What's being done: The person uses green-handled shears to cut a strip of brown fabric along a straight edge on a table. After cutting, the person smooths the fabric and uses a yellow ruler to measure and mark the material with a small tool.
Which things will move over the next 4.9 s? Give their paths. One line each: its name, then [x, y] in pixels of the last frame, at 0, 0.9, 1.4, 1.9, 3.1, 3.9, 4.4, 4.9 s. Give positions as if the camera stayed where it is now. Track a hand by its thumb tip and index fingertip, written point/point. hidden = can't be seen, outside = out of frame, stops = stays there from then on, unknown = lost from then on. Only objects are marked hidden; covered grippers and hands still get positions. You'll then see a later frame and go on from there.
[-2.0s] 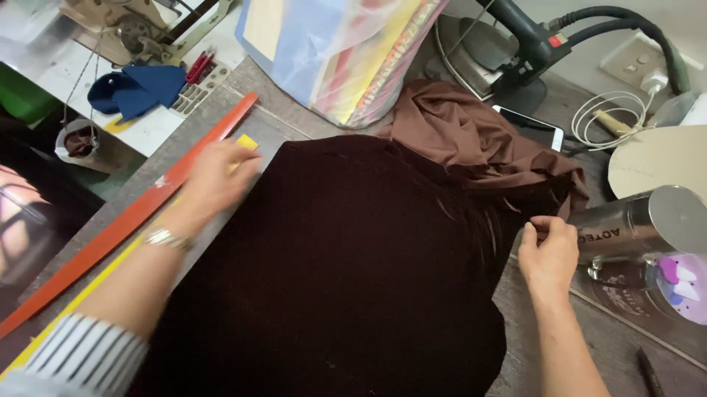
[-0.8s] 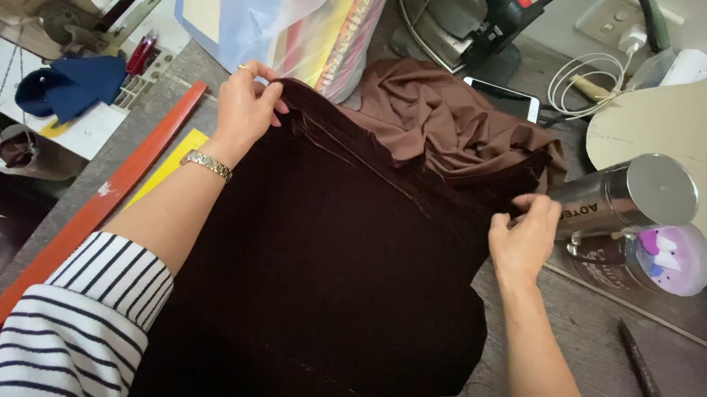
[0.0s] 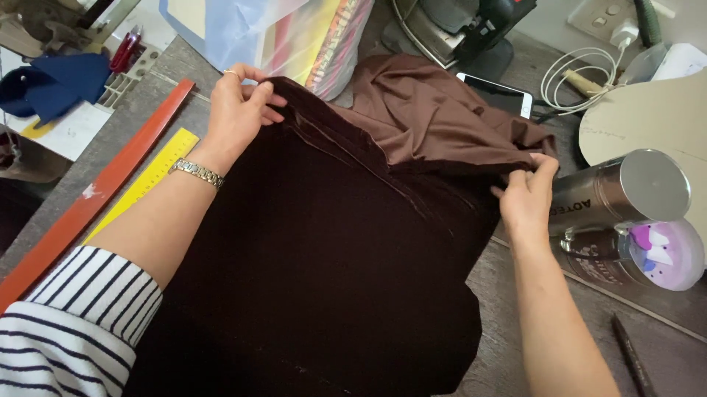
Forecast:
dark brown velvet fabric: [331, 234] [328, 237] [329, 243] [328, 249] [319, 277] [307, 323] [309, 327] [289, 345]
left hand: [267, 83]/[267, 84] [267, 92]/[267, 88] [271, 109]/[274, 98] [331, 220]/[338, 175] [303, 273]/[301, 225] outside/[310, 352] outside/[248, 344] outside
right hand: [522, 173]/[527, 159] [500, 195]/[512, 174] [519, 206]/[530, 184] [430, 231]/[436, 197] [442, 299]/[455, 263] outside/[403, 377] outside outside

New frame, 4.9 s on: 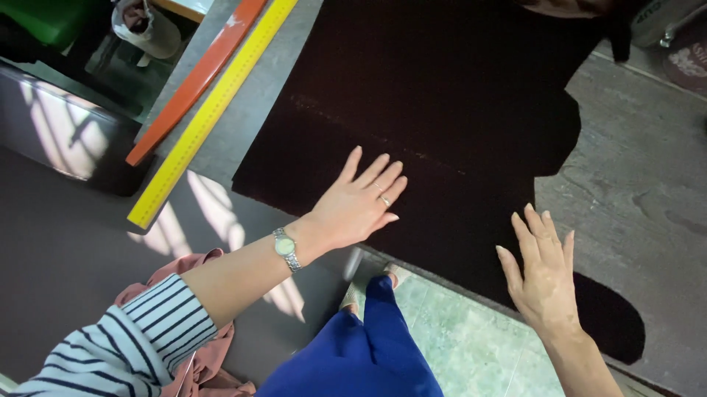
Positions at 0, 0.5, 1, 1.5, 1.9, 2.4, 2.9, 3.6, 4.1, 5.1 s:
left hand: [398, 217]/[405, 179] [387, 276]/[416, 210] [388, 274]/[412, 206] [390, 277]/[413, 210] [392, 273]/[426, 213] [384, 271]/[420, 211] [379, 269]/[416, 214] [379, 269]/[413, 215] [378, 268]/[410, 218] [369, 264]/[404, 208]
right hand: [501, 253]/[514, 217] [478, 311]/[504, 252] [484, 316]/[502, 252] [486, 320]/[504, 256] [497, 325]/[520, 264] [496, 323]/[518, 262] [495, 318]/[512, 264] [496, 317]/[509, 264] [494, 316]/[508, 265] [497, 320]/[511, 270]

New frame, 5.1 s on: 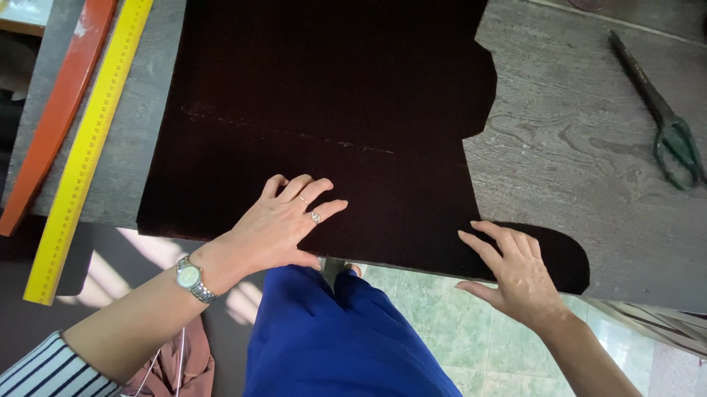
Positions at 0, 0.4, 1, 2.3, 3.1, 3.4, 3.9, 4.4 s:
dark brown velvet fabric: [329, 94] [327, 97] [330, 96] [342, 92] [345, 90] [351, 92] [355, 94] [344, 84]
left hand: [321, 267]/[342, 201] [321, 267]/[339, 201] [329, 210]/[326, 161] [217, 203]/[223, 185] [235, 141]/[224, 94] [234, 139]/[224, 90] [229, 142]/[218, 93] [187, 123]/[168, 79]
right hand: [461, 285]/[463, 233] [455, 287]/[461, 235] [404, 206]/[409, 161] [395, 203]/[400, 158] [410, 160]/[424, 120] [410, 162]/[425, 121] [409, 161]/[424, 121] [423, 145]/[441, 108]

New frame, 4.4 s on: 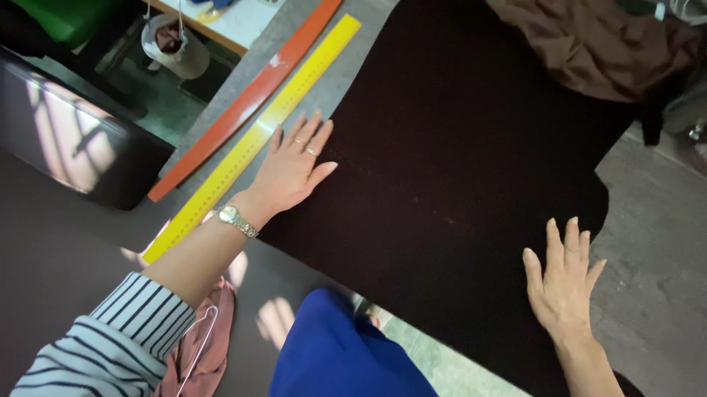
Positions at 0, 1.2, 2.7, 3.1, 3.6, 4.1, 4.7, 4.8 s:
dark brown velvet fabric: [458, 171] [458, 171] [458, 171] [458, 171] [458, 171] [458, 171] [458, 171] [456, 141]
left hand: [334, 164]/[331, 123] [298, 106]/[300, 95] [306, 105]/[303, 95] [296, 99]/[304, 93] [290, 100]/[301, 88] [286, 99]/[299, 87] [280, 127]/[278, 124] [281, 151]/[273, 153]
right hand: [528, 251]/[552, 222] [610, 237]/[622, 222] [608, 218]/[626, 207] [614, 220]/[628, 207] [572, 143]/[563, 142] [332, 112]/[323, 102] [313, 145]/[302, 131] [311, 153]/[299, 140]

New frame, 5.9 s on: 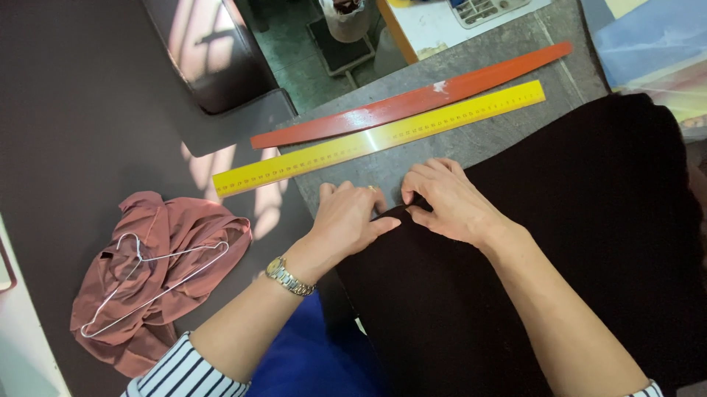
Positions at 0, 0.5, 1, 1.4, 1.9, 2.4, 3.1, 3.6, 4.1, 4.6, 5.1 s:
left hand: [394, 226]/[378, 217] [387, 230]/[376, 218] [359, 233]/[353, 224] [345, 232]/[338, 227] [365, 226]/[365, 222] [389, 255]/[393, 215] [389, 259]/[408, 214] [386, 261]/[409, 215] [451, 243]/[449, 197] [461, 244]/[455, 193] [460, 243]/[455, 192]
right hand: [411, 214]/[413, 205] [394, 223]/[397, 218] [395, 220]/[396, 210] [397, 214]/[397, 206] [398, 212]/[398, 204] [406, 209]/[401, 197] [425, 197]/[426, 186] [443, 184]/[441, 172] [449, 162]/[448, 155] [467, 179]/[468, 170] [465, 179]/[462, 168]

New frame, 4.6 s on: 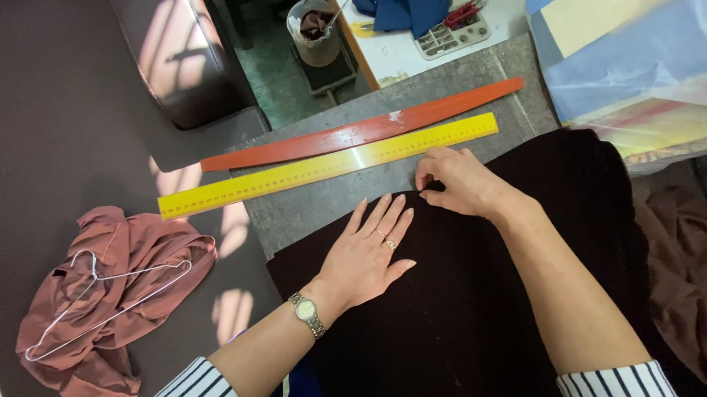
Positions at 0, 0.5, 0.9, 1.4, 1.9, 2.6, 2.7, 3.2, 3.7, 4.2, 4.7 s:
dark brown velvet fabric: [486, 281] [485, 280] [486, 278] [488, 276] [492, 272] [491, 269] [491, 269] [495, 271] [494, 268] [496, 279] [496, 279]
left hand: [414, 264]/[410, 212] [413, 262]/[410, 212] [413, 261]/[411, 210] [422, 258]/[418, 206] [448, 245]/[445, 195] [446, 245]/[444, 194] [446, 245]/[444, 193] [449, 245]/[445, 192] [475, 229]/[472, 179] stops
right hand: [424, 198]/[425, 190] [421, 199]/[418, 188] [431, 189]/[432, 179] [455, 161]/[455, 154] [453, 180]/[455, 172] [458, 175]/[458, 167] [463, 171]/[465, 165] [497, 151]/[500, 144] [480, 170]/[482, 161] [505, 170]/[505, 143] [508, 160]/[511, 145]

